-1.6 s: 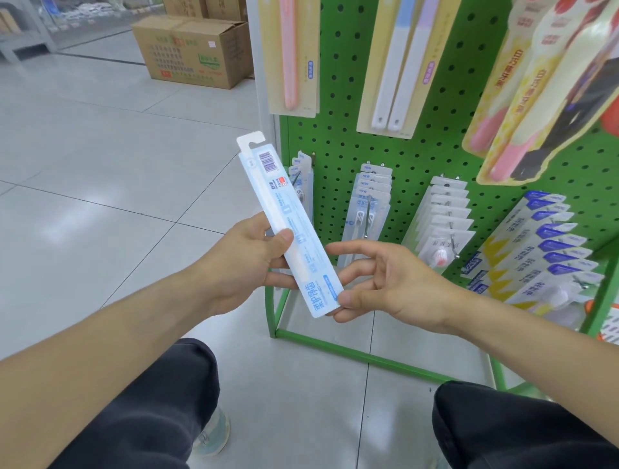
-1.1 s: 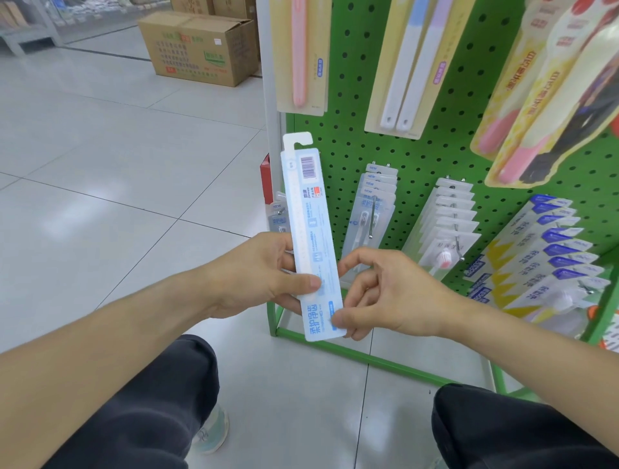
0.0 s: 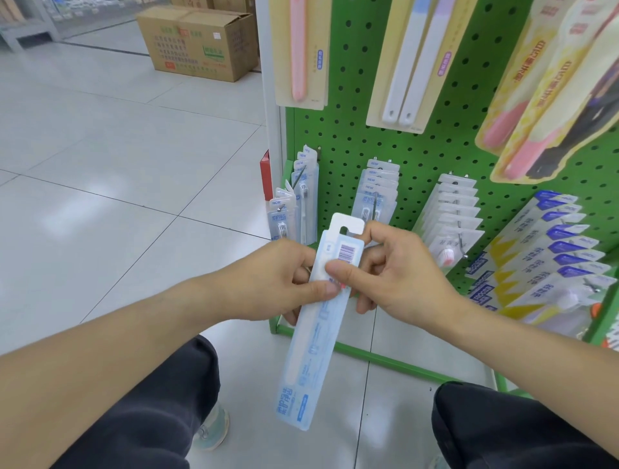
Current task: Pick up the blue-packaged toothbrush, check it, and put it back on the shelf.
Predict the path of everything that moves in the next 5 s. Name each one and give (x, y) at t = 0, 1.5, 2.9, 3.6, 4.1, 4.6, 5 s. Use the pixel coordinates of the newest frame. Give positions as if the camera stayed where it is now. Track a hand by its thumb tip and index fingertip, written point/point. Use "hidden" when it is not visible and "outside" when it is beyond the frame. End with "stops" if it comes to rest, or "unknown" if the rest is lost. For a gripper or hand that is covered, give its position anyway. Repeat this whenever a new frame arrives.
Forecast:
blue single toothbrush pack: (318, 324) (305, 295) (281, 243) (278, 237) (285, 212) stops
blue single toothbrush pack: (304, 203) (304, 203) (306, 199) (320, 221) (321, 321) (344, 342) (360, 360)
left hand: (336, 288)/(330, 291) (295, 267)/(297, 249) (281, 220)/(273, 212) (264, 215)/(270, 185) (330, 232)/(327, 247) (330, 252)/(334, 258) (328, 264)/(334, 264)
right hand: (330, 263)/(347, 258) (314, 228)/(323, 216) (321, 173)/(307, 159) (340, 179)/(332, 175) (344, 217)/(349, 212) (356, 235)/(354, 231) (348, 245)/(350, 252)

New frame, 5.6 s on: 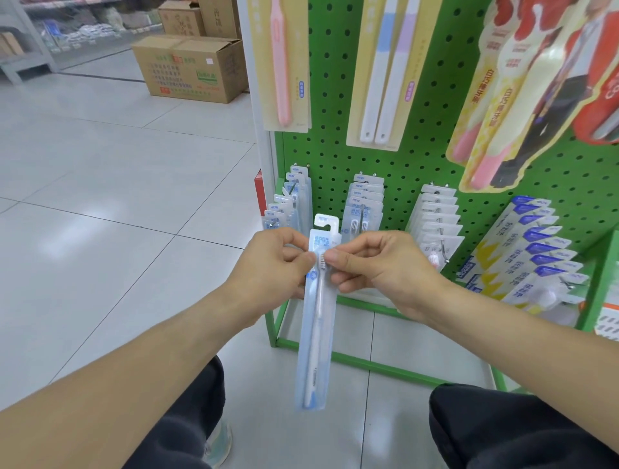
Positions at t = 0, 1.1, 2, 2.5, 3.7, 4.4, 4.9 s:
blue single toothbrush pack: (317, 317) (304, 250) (300, 227) (334, 263) (290, 293) (266, 277) (273, 260)
left hand: (309, 257)/(311, 260) (287, 236)/(289, 230) (290, 236)/(306, 224) (315, 267)/(333, 277) (302, 289)/(301, 271) (278, 239)/(272, 229) (277, 228)/(279, 214)
right hand: (327, 258)/(330, 258) (326, 313)/(315, 259) (303, 302)/(322, 240) (334, 236)/(346, 240) (287, 235)/(294, 227) (294, 205)/(286, 203) (296, 189)/(301, 183)

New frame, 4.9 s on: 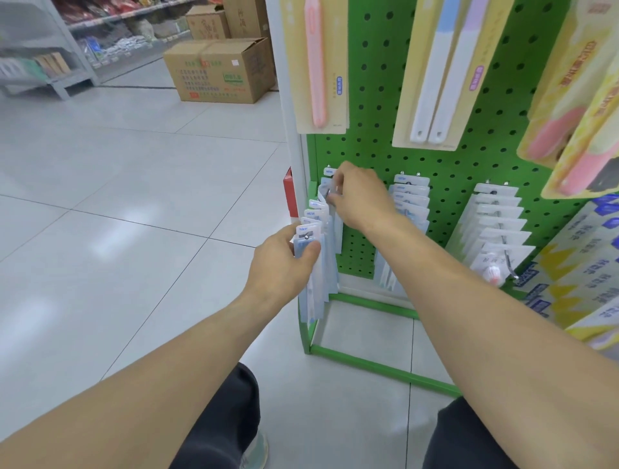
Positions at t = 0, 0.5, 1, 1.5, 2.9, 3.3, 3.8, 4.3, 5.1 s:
blue single toothbrush pack: (332, 218) (350, 245) (351, 310) (381, 359) (372, 366) (364, 326) (313, 259) (320, 247) (299, 235)
left hand: (312, 238)/(313, 222) (320, 271)/(281, 253) (362, 318)/(331, 326) (360, 265)/(362, 275) (328, 260)/(331, 258) (301, 237)/(302, 231) (248, 208)/(251, 206) (307, 237)/(306, 231) (320, 257)/(322, 238)
right hand: (330, 194)/(335, 187) (353, 196)/(349, 194) (372, 231)/(370, 230) (378, 254)/(382, 241) (355, 285)/(350, 279) (342, 272)/(339, 248) (342, 275)/(332, 256) (351, 279)/(336, 247) (341, 307)/(336, 273)

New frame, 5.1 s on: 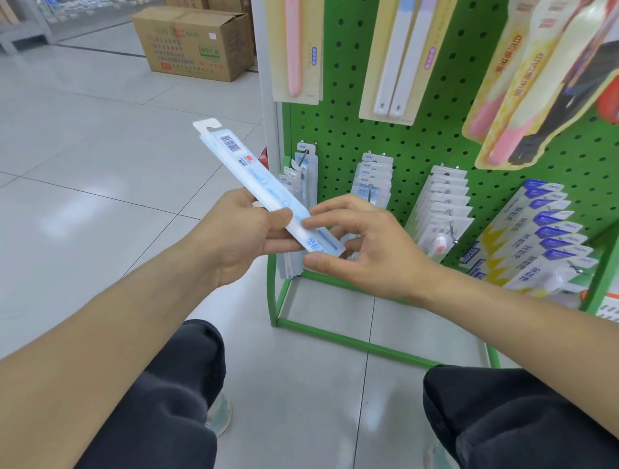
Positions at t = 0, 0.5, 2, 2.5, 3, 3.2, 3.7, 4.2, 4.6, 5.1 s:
blue single toothbrush pack: (270, 190) (288, 209) (284, 259) (271, 255) (270, 245) (271, 243) (276, 234) (283, 228) (293, 211) (298, 198)
blue single toothbrush pack: (308, 176) (308, 176) (308, 176) (308, 176) (308, 176) (308, 176) (304, 176) (318, 199) (324, 199) (318, 280)
left hand: (289, 215)/(292, 200) (294, 233)/(309, 208) (269, 271)/(293, 261) (282, 232)/(269, 238) (281, 228)/(265, 237) (282, 225)/(267, 235) (288, 222)/(271, 234) (294, 212)/(278, 223) (304, 198)/(293, 206) (290, 264)/(280, 272)
right hand: (306, 259)/(302, 230) (312, 274)/(315, 238) (318, 211)/(315, 215) (280, 202)/(289, 197) (321, 151)/(310, 140) (315, 150)/(315, 133) (314, 154)/(311, 145) (335, 157)/(329, 141) (338, 156)/(333, 142) (321, 226)/(308, 221)

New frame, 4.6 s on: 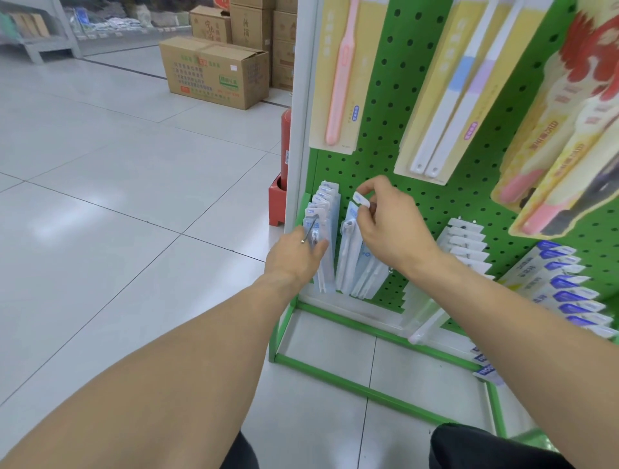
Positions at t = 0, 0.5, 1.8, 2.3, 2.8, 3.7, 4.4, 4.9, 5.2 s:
blue single toothbrush pack: (314, 251) (333, 246) stops
blue single toothbrush pack: (350, 245) (348, 336) (435, 330) (438, 338) (437, 300) (381, 279) (356, 285) (387, 342) (382, 347)
left hand: (323, 237)/(311, 244) (305, 304)/(295, 312) (373, 240)/(373, 265) (388, 271)/(395, 290) (402, 259)/(384, 273) (346, 268)/(352, 264) (319, 295)/(339, 290) (330, 349)/(362, 341) (328, 343)/(338, 326)
right hand: (365, 203)/(360, 189) (349, 274)/(335, 267) (378, 278)/(383, 250) (394, 258)/(402, 261) (397, 255)/(406, 284) (362, 364)/(349, 317) (342, 334)/(345, 301) (355, 304)/(379, 292) (386, 265)/(398, 272)

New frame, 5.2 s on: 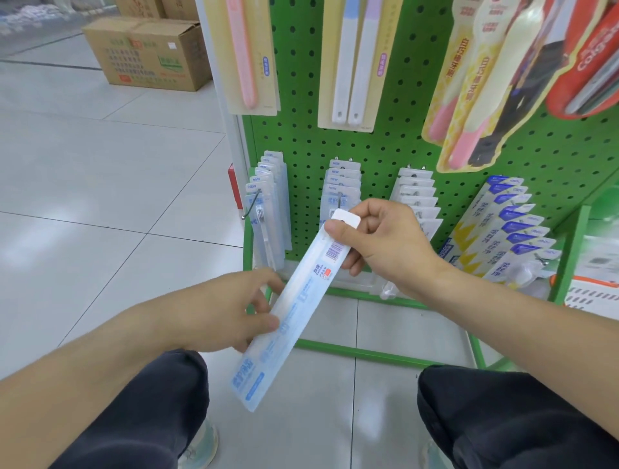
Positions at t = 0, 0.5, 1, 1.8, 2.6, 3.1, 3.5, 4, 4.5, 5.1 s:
blue single toothbrush pack: (294, 309) (269, 273) (227, 286) (244, 243) (256, 219) (256, 219) (256, 219) (256, 219) (256, 219) hidden
blue twin toothbrush pack: (336, 219) (336, 219) (336, 219) (336, 219) (337, 231) (341, 279) (335, 279) (336, 276) (332, 320) (338, 320)
left hand: (281, 315)/(290, 296) (258, 262)/(280, 262) (234, 273)/(257, 258) (250, 234)/(246, 255) (317, 218)/(321, 211) (324, 241)/(319, 245) (323, 232)/(319, 236) (324, 233)/(322, 227) (317, 228)/(319, 238) (302, 215)/(302, 225)
right hand: (328, 226)/(343, 231) (276, 228)/(301, 227) (260, 238)/(266, 230) (299, 247)/(296, 244) (359, 218)/(343, 187) (346, 219)/(329, 213) (354, 217)/(336, 209) (350, 223)/(332, 220) (316, 216)/(322, 219) (302, 264)/(306, 234)

